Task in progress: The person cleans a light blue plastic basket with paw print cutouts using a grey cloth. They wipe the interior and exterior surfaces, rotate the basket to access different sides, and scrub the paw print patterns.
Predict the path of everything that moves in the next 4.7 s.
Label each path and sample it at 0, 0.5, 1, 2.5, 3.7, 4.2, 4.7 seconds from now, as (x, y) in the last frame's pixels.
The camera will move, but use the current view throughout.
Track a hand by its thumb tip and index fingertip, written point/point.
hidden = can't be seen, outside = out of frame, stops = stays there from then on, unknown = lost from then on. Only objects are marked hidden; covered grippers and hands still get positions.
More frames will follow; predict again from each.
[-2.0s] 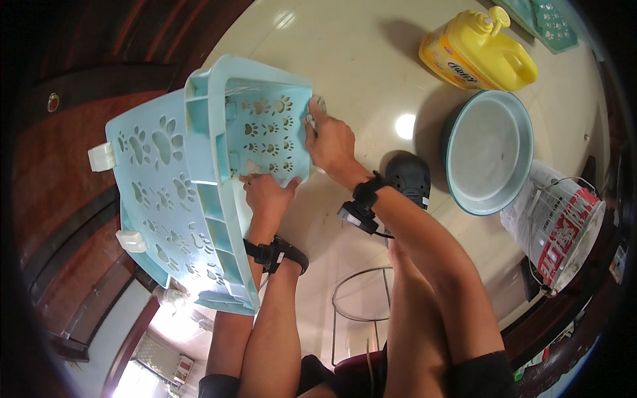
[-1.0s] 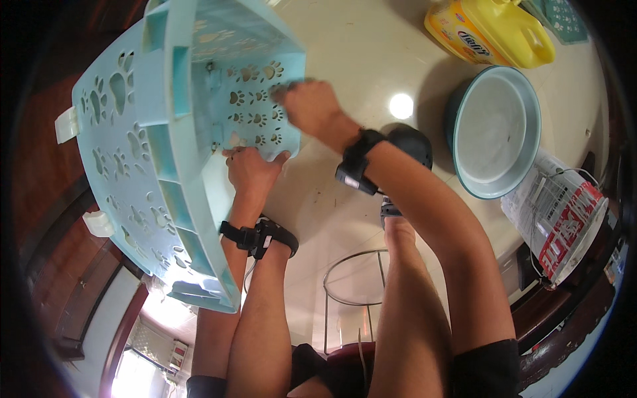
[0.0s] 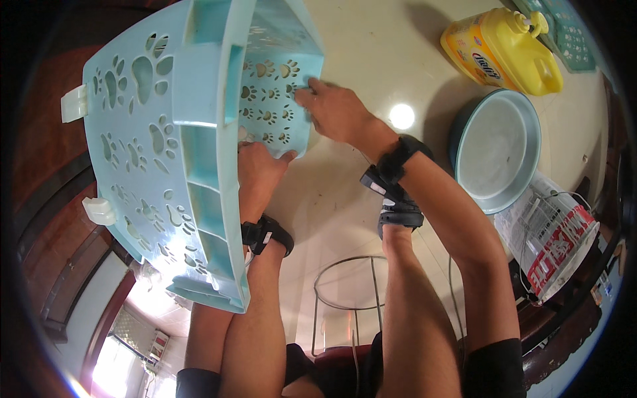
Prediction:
light blue paw-print plastic basket: (199, 144) (205, 144) (197, 143) (178, 122) (177, 123) (189, 126) (191, 121)
grey cleaning cloth: (302, 95) (301, 124) (300, 107) (293, 100) (297, 103) (280, 130) (283, 121)
left hand: (294, 158)/(257, 154) (297, 158)/(257, 150) (292, 156)/(248, 149) (291, 145)/(263, 137) (263, 163)/(266, 168) (264, 162)/(267, 175) (276, 148)/(281, 159)
right hand: (320, 113)/(304, 99) (309, 133)/(300, 125) (309, 123)/(307, 109) (298, 110)/(296, 101) (304, 118)/(308, 102) (291, 141)/(292, 127) (296, 130)/(296, 120)

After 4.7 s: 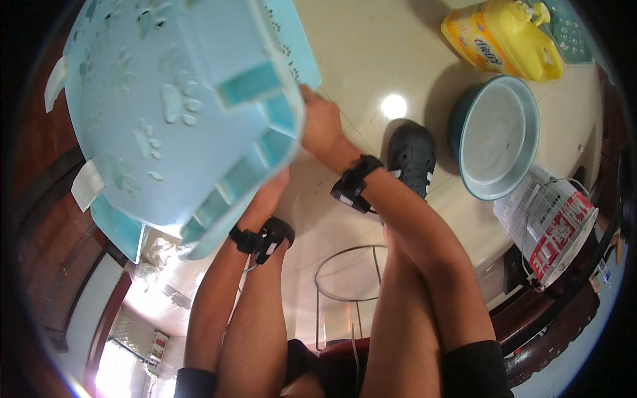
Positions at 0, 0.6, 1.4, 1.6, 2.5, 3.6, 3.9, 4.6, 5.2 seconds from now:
light blue paw-print plastic basket: (184, 109) (185, 89) (185, 74) (180, 78) (182, 73) (180, 77) (182, 71) (201, 53) (201, 53)
grey cleaning cloth: (281, 107) (285, 96) (291, 69) (293, 61) (276, 82) (324, 101) (309, 141) (296, 139) (408, 174)
left hand: (274, 135)/(279, 146) (283, 122)/(288, 132) (281, 117)/(288, 130) (279, 120)/(285, 131) (277, 116)/(280, 128) (281, 131)/(275, 129) (246, 179)/(239, 167) (208, 182)/(224, 173) (259, 246)/(261, 221)
right hand: (295, 116)/(295, 105) (293, 108)/(289, 94) (294, 88)/(293, 87) (296, 83)/(293, 81) (292, 90)/(283, 81) (325, 106)/(320, 91) (289, 136)/(294, 125) (288, 131)/(288, 113) (403, 124)/(377, 128)

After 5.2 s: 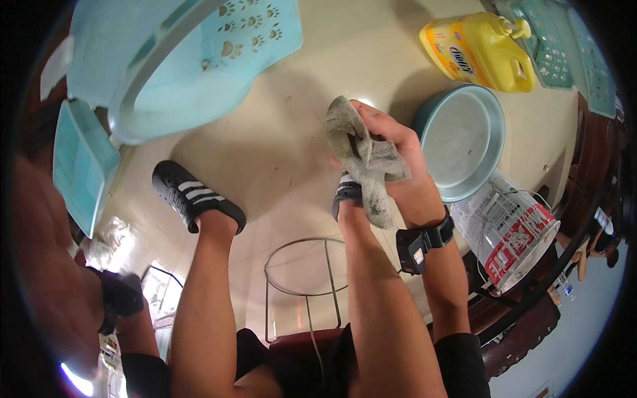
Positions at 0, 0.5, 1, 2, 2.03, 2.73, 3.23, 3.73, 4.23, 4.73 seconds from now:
grey cleaning cloth: (364, 157) (354, 210) (321, 219) (299, 147) (298, 148) (296, 157) (295, 167) (292, 200) (367, 124) (335, 142)
left hand: (208, 212)/(213, 189) (257, 192)/(255, 167) (213, 213)/(200, 168) (275, 180)/(288, 145) (275, 181)/(290, 144) (298, 173)/(309, 149) (254, 197)/(250, 193) (199, 271)/(210, 246) (306, 192)/(276, 122) (284, 146)/(297, 133)
right hand: (365, 108)/(339, 110) (351, 161)/(331, 172) (309, 170)/(300, 194) (314, 167)/(303, 150) (315, 167)/(306, 153) (357, 159)/(329, 156) (361, 219)/(362, 208) (343, 194)/(313, 141) (396, 108)/(363, 98) (379, 130)/(374, 113)

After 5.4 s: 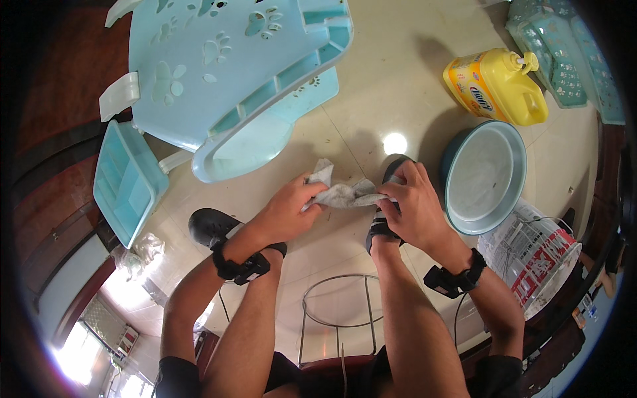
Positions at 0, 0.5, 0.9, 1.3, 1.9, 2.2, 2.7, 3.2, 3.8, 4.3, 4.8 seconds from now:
light blue paw-print plastic basket: (234, 74) (234, 74) (237, 63) (218, 73) (209, 81) (220, 90) (229, 105) (209, 108) (227, 101) (221, 87) (232, 86)
grey cleaning cloth: (344, 192) (339, 212) (343, 199) (348, 161) (314, 105) (321, 73) (321, 68) (286, 87) (296, 90) (287, 112) (320, 137)
left hand: (316, 213)/(325, 194) (329, 201)/(342, 186) (277, 191)/(254, 189) (225, 167)/(227, 152) (176, 170)/(176, 152) (251, 185)/(231, 171) (292, 120)/(263, 123) (273, 137)/(243, 125) (272, 131)/(256, 106) (267, 133)/(250, 108) (200, 174)/(198, 167)
right hand: (386, 203)/(383, 188) (336, 218)/(325, 165) (339, 186)/(335, 172) (345, 148)/(337, 145) (321, 112)/(315, 91) (328, 82)/(323, 60) (322, 76)/(322, 59) (299, 106)/(295, 96) (291, 107)/(292, 103) (280, 135)/(274, 121) (318, 135)/(315, 125)

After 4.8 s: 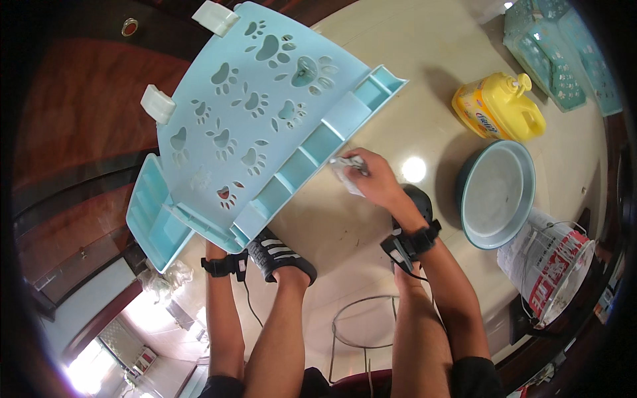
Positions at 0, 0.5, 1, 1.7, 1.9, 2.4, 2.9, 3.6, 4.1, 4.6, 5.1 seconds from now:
light blue paw-print plastic basket: (264, 124) (288, 99) (271, 124) (303, 142) (306, 142) (292, 150) (292, 150) (285, 152) (277, 147) stops
grey cleaning cloth: (348, 171) (402, 159) (421, 153) (369, 142) (377, 144) (313, 248) (243, 161) (322, 190) (332, 182) (356, 234) (296, 204)
left hand: (239, 205)/(235, 198) (247, 186)/(238, 176) (250, 201)/(262, 201) (297, 211)/(311, 223) (305, 217)/(316, 238) (321, 261)/(327, 231) (246, 184)/(246, 177) (353, 193)/(365, 180) (366, 185)/(372, 174) (365, 254)/(371, 248) (298, 217)/(299, 199)
right hand: (347, 169)/(344, 160) (403, 149)/(403, 142) (416, 151)/(423, 136) (372, 156)/(364, 131) (383, 158)/(372, 135) (324, 320)/(306, 266) (368, 257)/(375, 242) (369, 213)/(377, 222) (371, 188)/(371, 196) (379, 186)/(373, 190) (372, 180)/(371, 181)

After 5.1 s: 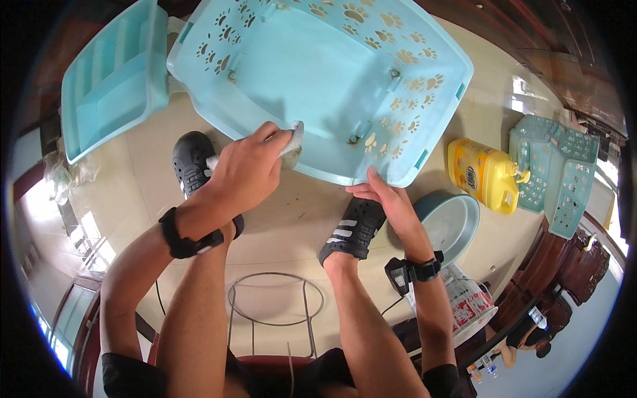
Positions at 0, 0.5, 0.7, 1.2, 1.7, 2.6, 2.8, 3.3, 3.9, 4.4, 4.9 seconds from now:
light blue paw-print plastic basket: (320, 75) (323, 83) (321, 84) (329, 84) (331, 85) (318, 79) (314, 80) (302, 83) (302, 88) (296, 93) (292, 102)
grey cleaning cloth: (284, 147) (260, 119) (284, 129) (288, 150) (289, 174) (287, 149) (297, 150) (285, 155) (260, 151) (273, 138) (279, 143)
left hand: (278, 163)/(289, 144) (304, 115)/(307, 113) (326, 141)/(330, 137) (326, 177)/(343, 173) (286, 182)/(311, 175) (312, 162)/(319, 155) (329, 167)/(335, 162) (334, 178)/(337, 170) (291, 174)/(300, 165) (316, 164)/(321, 159) (318, 178)/(318, 176)
right hand: (372, 166)/(360, 165) (377, 156)/(367, 150) (379, 152)/(366, 147) (372, 155)/(361, 147) (369, 154)/(360, 150) (366, 140)/(359, 137) (371, 136)/(364, 136) (362, 138)/(349, 143) (355, 146)/(345, 149) (351, 153)/(340, 152) (360, 154)/(342, 157)

